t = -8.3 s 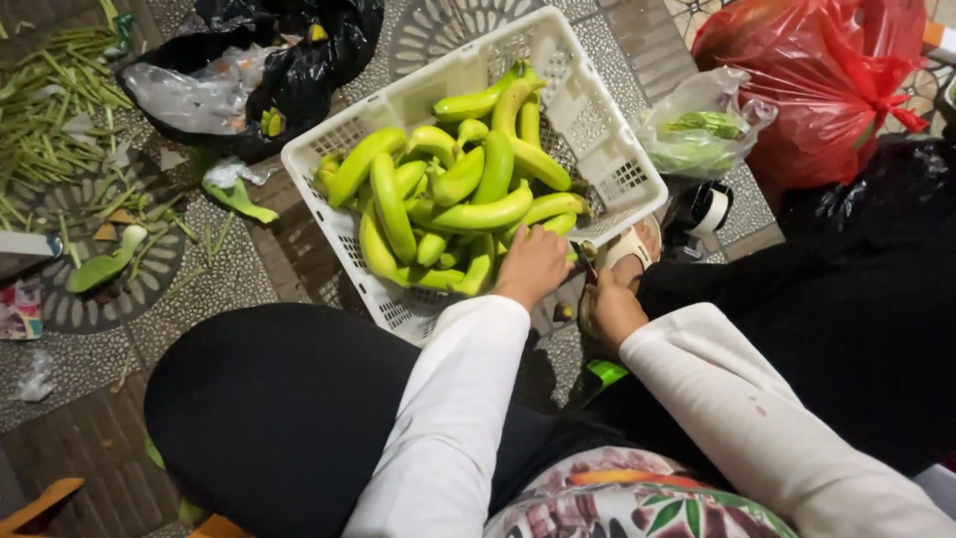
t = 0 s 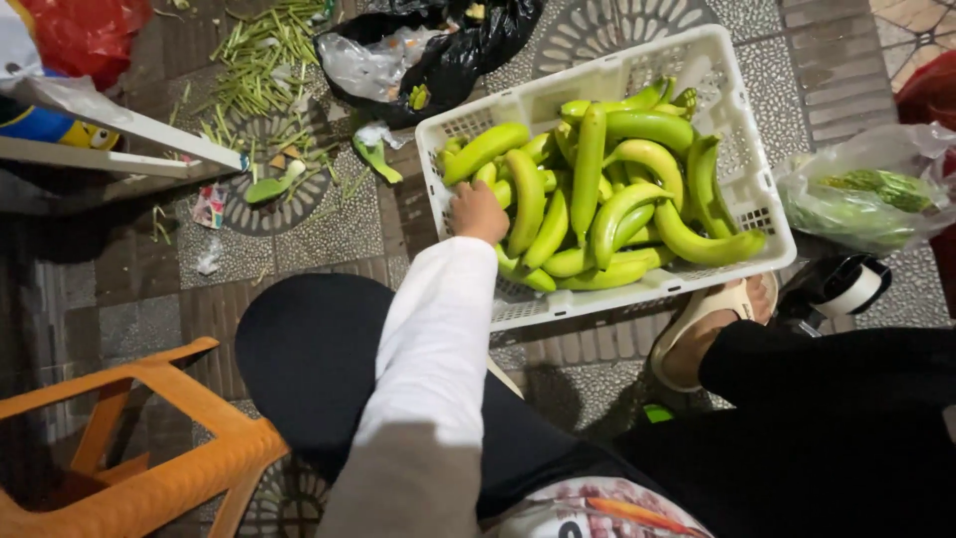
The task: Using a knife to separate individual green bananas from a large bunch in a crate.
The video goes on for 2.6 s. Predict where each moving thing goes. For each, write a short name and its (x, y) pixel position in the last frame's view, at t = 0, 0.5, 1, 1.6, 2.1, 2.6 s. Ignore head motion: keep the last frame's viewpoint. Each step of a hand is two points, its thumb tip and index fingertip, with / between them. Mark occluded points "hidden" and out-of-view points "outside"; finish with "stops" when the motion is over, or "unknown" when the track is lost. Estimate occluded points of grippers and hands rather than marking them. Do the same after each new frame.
small knife with reddish handle: hidden hidden hidden (835, 523) (905, 512) (905, 512)
green banana: hidden (623, 219) (503, 192) (528, 189) (504, 204) (512, 230)
left hand: (497, 208)/(479, 192) (629, 250)/(592, 231) (531, 219)/(528, 208) (526, 201)/(534, 206) (505, 195)/(527, 206) (525, 230)/(516, 228)

